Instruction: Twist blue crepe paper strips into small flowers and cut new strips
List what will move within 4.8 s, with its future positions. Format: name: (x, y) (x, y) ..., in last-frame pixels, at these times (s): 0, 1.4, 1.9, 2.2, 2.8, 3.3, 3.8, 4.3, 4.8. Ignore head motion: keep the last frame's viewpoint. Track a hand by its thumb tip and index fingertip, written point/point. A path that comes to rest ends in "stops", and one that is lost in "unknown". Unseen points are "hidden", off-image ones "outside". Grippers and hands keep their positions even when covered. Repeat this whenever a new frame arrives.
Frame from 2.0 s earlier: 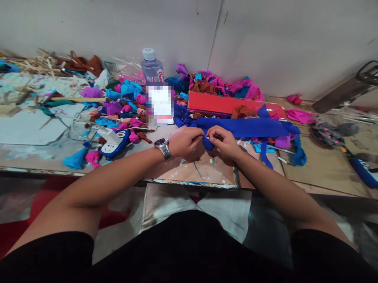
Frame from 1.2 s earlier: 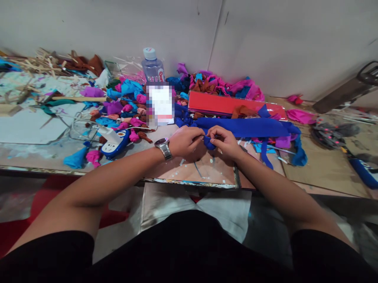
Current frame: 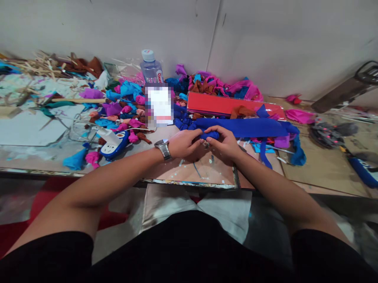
right hand: (206, 139)/(205, 133) (205, 142)/(205, 140) (206, 138)/(207, 138) (205, 139)/(205, 139) (205, 138)/(209, 141) (202, 143)/(205, 140) (202, 141)/(206, 142) (203, 139)/(207, 140) (202, 136)/(206, 133)

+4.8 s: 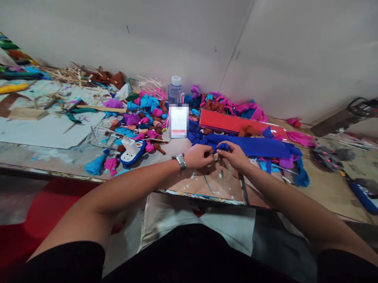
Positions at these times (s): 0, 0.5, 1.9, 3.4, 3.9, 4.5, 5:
small blue crepe paper flower: (222, 147) (206, 120) hidden hidden hidden hidden hidden
wide blue crepe paper sheet: (248, 146) (248, 146) (248, 146) (248, 146) (234, 129) (219, 170) (217, 174)
narrow blue crepe paper strip: (269, 167) (269, 167) (269, 167) (244, 114) stops
left hand: (214, 157)/(208, 159) (215, 158)/(211, 161) (221, 159)/(215, 165) (215, 148)/(214, 147) (213, 141)/(215, 151) (218, 154)/(218, 157) (208, 165)/(215, 159)
right hand: (215, 151)/(217, 148) (198, 127)/(201, 121) (292, 17)/(250, 11) (238, 120)/(241, 113) (236, 135)/(234, 132) (213, 176)/(206, 170) (225, 174)/(220, 165)

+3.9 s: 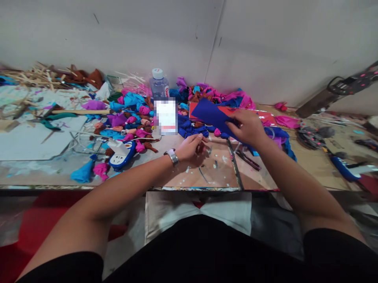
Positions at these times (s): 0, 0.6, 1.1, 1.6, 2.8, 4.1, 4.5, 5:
wide blue crepe paper sheet: (223, 119) (214, 161) (217, 166) (200, 166) (182, 152) (178, 151) (182, 149) (210, 153)
left hand: (204, 133)/(207, 143) (210, 145)/(211, 148) (201, 158)/(208, 151) (178, 151)/(181, 149) (211, 169)/(216, 159) (213, 175)/(216, 156) (214, 171)/(215, 146) (211, 147)/(207, 149)
right hand: (226, 124)/(224, 122) (207, 168)/(200, 163) (219, 164)/(214, 156) (223, 159)/(220, 159) (215, 153)/(210, 146) (219, 149)/(213, 147) (218, 148)/(214, 143) (241, 123)/(226, 125)

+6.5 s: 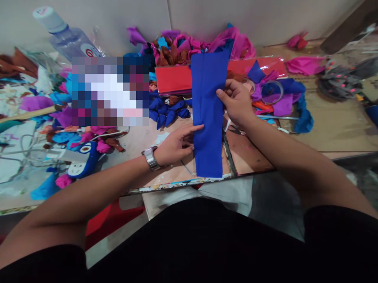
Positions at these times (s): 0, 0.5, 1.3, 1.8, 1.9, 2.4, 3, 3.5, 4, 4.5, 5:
wide blue crepe paper sheet: (209, 116) (209, 116) (209, 116) (208, 116) (208, 116) (208, 116) (189, 138) (164, 149) stops
left hand: (193, 150)/(205, 127) (194, 151)/(205, 125) (194, 151)/(205, 124) (194, 151)/(205, 125) (194, 150)/(205, 125) (194, 150)/(205, 125) (178, 131)/(187, 134) (148, 140)/(155, 140) (138, 139)/(152, 136) (124, 141)/(140, 137) (198, 173)/(202, 162)
right hand: (216, 89)/(216, 89) (215, 88)/(217, 89) (216, 90)/(217, 90) (215, 90)/(217, 90) (215, 90)/(217, 91) (215, 89)/(216, 90) (218, 87)/(216, 84) (198, 127)/(195, 122) (197, 142)/(195, 140) (198, 133)/(197, 132) (198, 131)/(193, 129)

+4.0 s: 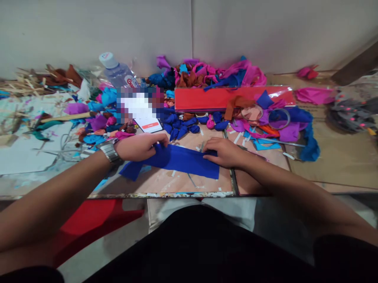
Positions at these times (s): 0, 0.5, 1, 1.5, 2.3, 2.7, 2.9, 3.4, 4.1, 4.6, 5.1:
wide blue crepe paper sheet: (172, 159) (171, 159) (171, 159) (169, 159) (175, 147) (207, 173) (206, 209) (206, 157) (193, 135) (200, 149) (207, 140)
small red-handled snips: hidden hidden hidden (253, 155) (253, 155) (253, 155) (253, 155) (250, 156) (249, 126) (227, 125) (213, 109)
left hand: (153, 149)/(165, 147) (141, 150)/(154, 146) (202, 187)/(206, 178) (208, 176)/(216, 166) (217, 204)/(218, 196) (183, 167)/(194, 164) (192, 164)/(199, 150) (200, 154)/(196, 114) (195, 148)/(190, 110) (196, 150)/(199, 124) (199, 150)/(199, 131)
right hand: (204, 158)/(203, 155) (206, 149)/(205, 148) (206, 148)/(201, 145) (206, 147)/(201, 144) (213, 136)/(211, 128) (223, 211)/(218, 184) (209, 271)/(200, 239) (253, 166)/(250, 153) (247, 140)/(249, 136) (211, 132)/(214, 128) unknown

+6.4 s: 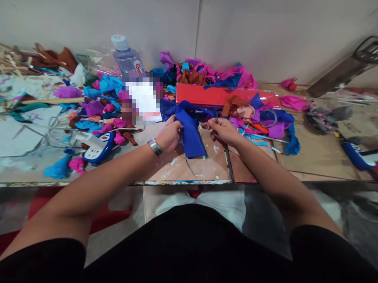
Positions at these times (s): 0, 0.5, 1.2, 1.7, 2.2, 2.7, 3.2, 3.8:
wide blue crepe paper sheet: (188, 126) (194, 135) (201, 138) (187, 120) (187, 121) (193, 121) (197, 119) (194, 107)
small red-handled snips: (206, 124) (218, 120) (232, 108) (226, 112) (213, 121) (221, 116) (223, 116) (218, 119)
left hand: (184, 128)/(184, 119) (188, 132)/(192, 122) (199, 139)/(203, 136) (189, 123)/(188, 108) (191, 127)/(189, 110) (192, 128)/(191, 110) (196, 134)/(199, 119) (197, 131)/(197, 121)
right hand: (204, 121)/(209, 130) (208, 122)/(204, 116) (222, 107)/(216, 109) (217, 111)/(212, 115) (203, 122)/(201, 126) (208, 118)/(202, 119) (211, 115)/(205, 115) (204, 122)/(202, 121)

